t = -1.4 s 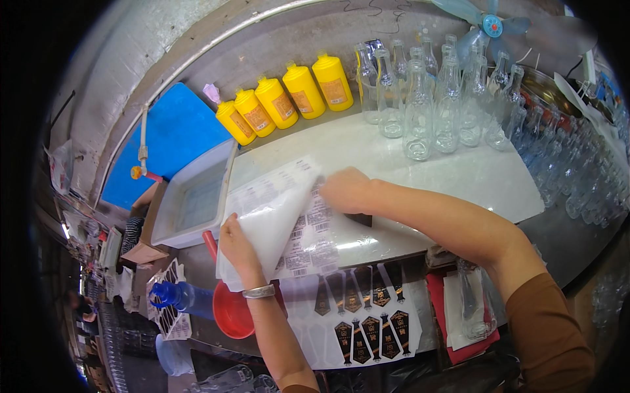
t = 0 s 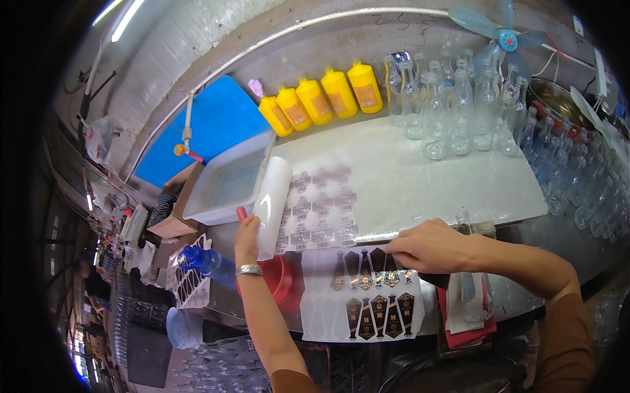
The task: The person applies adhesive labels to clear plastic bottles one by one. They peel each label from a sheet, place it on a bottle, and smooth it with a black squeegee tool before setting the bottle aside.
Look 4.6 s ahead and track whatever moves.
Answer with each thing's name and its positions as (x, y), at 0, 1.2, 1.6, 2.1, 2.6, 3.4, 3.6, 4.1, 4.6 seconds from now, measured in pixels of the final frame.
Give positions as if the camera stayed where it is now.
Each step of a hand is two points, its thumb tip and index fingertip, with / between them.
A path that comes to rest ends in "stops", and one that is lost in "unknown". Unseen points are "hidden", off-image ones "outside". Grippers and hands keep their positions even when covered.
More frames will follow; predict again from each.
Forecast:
white backing paper sheet: (273, 204) (425, 187) (467, 218) (471, 214) hidden hidden hidden hidden hidden
black squeegee: (434, 279) (471, 253) (510, 275) (510, 272) (513, 277) (518, 283) (528, 272) (528, 291) (515, 312)
left hand: (257, 217)/(260, 213) (425, 280)/(433, 258) (295, 251)/(293, 242) (461, 304)/(447, 258) (428, 302)/(408, 270) (251, 267)/(251, 269) (267, 265)/(270, 269) (307, 186)/(310, 200) (338, 250)/(335, 237)
right hand: (402, 257)/(393, 254) (451, 213)/(434, 197) (493, 235)/(472, 218) (499, 241)/(471, 218) unknown

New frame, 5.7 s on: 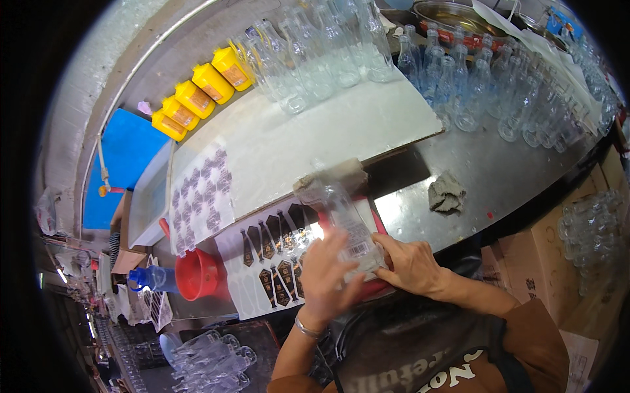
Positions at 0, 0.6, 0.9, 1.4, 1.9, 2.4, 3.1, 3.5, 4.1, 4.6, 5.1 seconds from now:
black squeegee: hidden (411, 259) (393, 266) (392, 265) (392, 265) (406, 220) hidden hidden hidden (353, 186) (385, 213)
clear barcode label: (355, 242) (355, 239) (356, 239) (356, 239) (355, 238) (356, 237) (365, 234) (356, 235) (343, 236) (347, 240) (356, 233)
left hand: (357, 270)/(355, 261) (337, 246)/(333, 222) (346, 245)/(338, 220) (348, 245)/(336, 218) (351, 250)/(339, 223) (351, 250)/(340, 223) (378, 268)/(326, 231) (374, 266)/(306, 247) (357, 276)/(306, 243) (362, 277)/(313, 243) (324, 174)/(307, 157)
right hand: (379, 269)/(377, 235) (377, 229)/(374, 210) (358, 237)/(360, 213) (356, 235)/(359, 212) (358, 238)/(361, 216) (394, 183)/(387, 193) (347, 206)/(334, 200) (338, 255)/(337, 248) (354, 259)/(353, 254) (361, 193)/(357, 178) (372, 319)/(364, 310)

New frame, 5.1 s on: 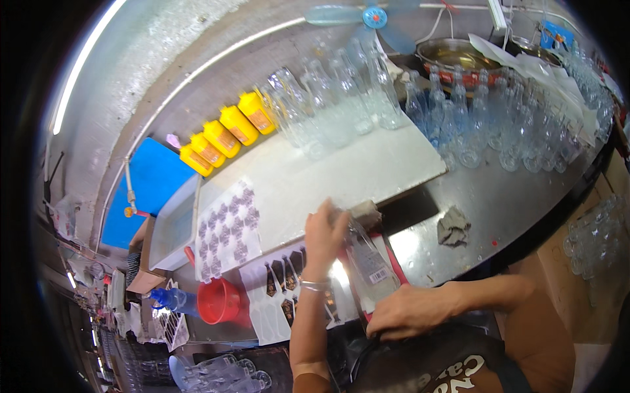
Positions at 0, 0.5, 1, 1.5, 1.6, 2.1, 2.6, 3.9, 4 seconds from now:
black squeegee: (396, 246) (422, 267) (411, 247) (416, 255) (422, 254) (402, 302) (410, 304) hidden hidden
clear bottle: (365, 259) (270, 219) (253, 155) stops
clear bottle: (300, 126) (300, 126) (300, 126) (297, 127) (300, 132) (364, 267) (367, 262) (357, 250) (357, 250)
clear barcode label: (372, 267) (281, 224) (258, 158) stops
left hand: (344, 215)/(329, 199) (228, 190)/(212, 176) (234, 128)/(222, 126) (286, 106)/(269, 105) (281, 109)/(267, 103) (342, 225)/(323, 205) (375, 281)/(348, 255) (274, 308)/(306, 279) (280, 306)/(314, 277)
right hand: (385, 339)/(378, 331) (422, 265)/(415, 256) (412, 247)/(407, 239) (418, 253)/(411, 240) (425, 250)/(415, 238) (375, 284)/(373, 253) (383, 279)/(380, 250) (339, 296)/(338, 281) (337, 291)/(337, 279)

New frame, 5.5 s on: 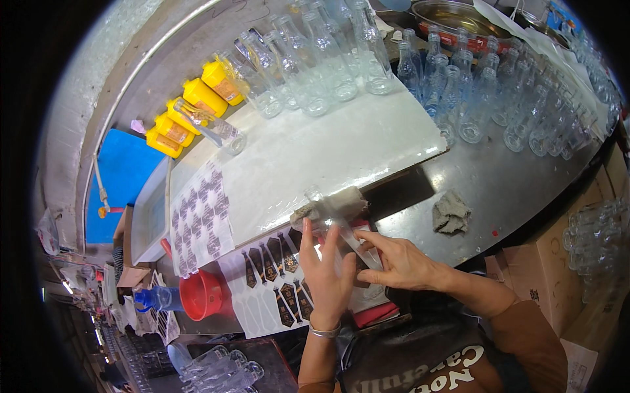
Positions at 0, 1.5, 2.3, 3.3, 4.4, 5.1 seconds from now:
black squeegee: (398, 296) (410, 285) (373, 224) (317, 208) (401, 320) (381, 234)
left hand: (348, 257)/(332, 225) (345, 274)/(322, 244) (350, 263)/(329, 231) (358, 261)/(305, 231) (370, 295)/(320, 260) (323, 225)/(342, 227)
right hand: (363, 278)/(361, 231) (379, 245)/(371, 238) (375, 225)/(363, 205) (326, 210)/(311, 197) (391, 316)/(380, 311) (363, 204)/(358, 212)

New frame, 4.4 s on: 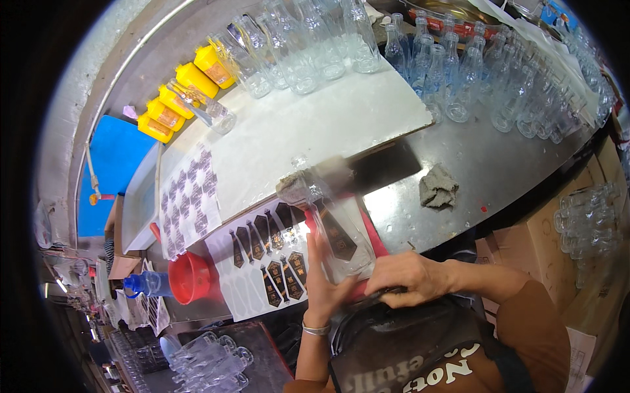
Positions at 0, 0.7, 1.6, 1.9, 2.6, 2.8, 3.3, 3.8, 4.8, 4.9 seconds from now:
black squeegee: (390, 292) (368, 204) (364, 219) (371, 226) (315, 193) (323, 200) (344, 217) (315, 174) hidden hidden
clear bottle: (335, 229) (335, 226) (336, 228) (337, 227) (346, 226) (345, 226) (336, 226) (334, 229) (345, 221) (343, 220)
black and gold tie-shaped label: (338, 237) (342, 236) (342, 236) (344, 235) (352, 232) (350, 233) (342, 236) (339, 237) (345, 227) (343, 227)
left hand: (358, 271)/(307, 233) (310, 196)/(330, 200) (301, 193)/(334, 195) (307, 197)/(333, 198) (365, 268)/(304, 235) (365, 268)/(302, 238) (360, 271)/(302, 237) (356, 274)/(305, 239) (331, 258)/(286, 227) (261, 237)/(222, 226)
right hand: (379, 288)/(368, 282) (350, 173)/(345, 183) (318, 192)/(341, 209) (329, 203)/(342, 208) (329, 206)/(317, 200) (357, 277)/(350, 272) (356, 230)/(353, 221) (324, 189)/(316, 172) (377, 250)/(378, 234) (382, 245)/(382, 230)

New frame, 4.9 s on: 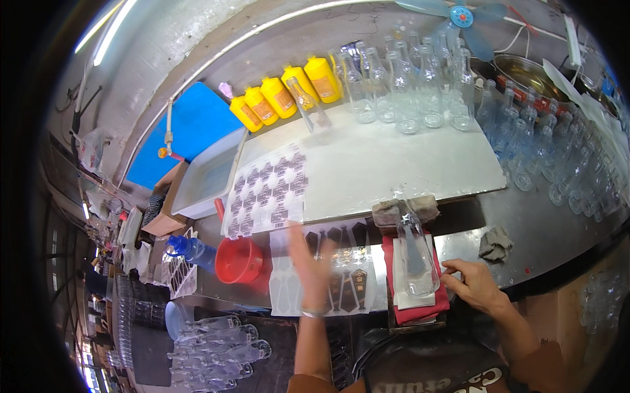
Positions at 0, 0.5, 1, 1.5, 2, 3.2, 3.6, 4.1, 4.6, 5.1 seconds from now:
black squeegee: hidden hidden hidden hidden (440, 291) (454, 248) (431, 234) (428, 217) (443, 279) (442, 279)
clear barcode label: (280, 215) (295, 221) (421, 262) stops
left hand: (335, 246)/(303, 225) (291, 234)/(290, 227) (412, 282)/(415, 270) (410, 270)/(402, 241) (406, 266)/(405, 240) (406, 268)/(404, 242) (408, 267)/(405, 240) (404, 279)/(389, 245) (412, 269)/(406, 239) (413, 269)/(407, 240)
right hand: (443, 279)/(445, 267) (431, 297)/(436, 260) (424, 296)/(431, 261) (428, 294)/(431, 258) (420, 260)/(421, 241) (459, 230)/(452, 232) (435, 237)/(429, 220) (435, 207)/(430, 206) (418, 252)/(418, 251) (419, 253)/(417, 251)

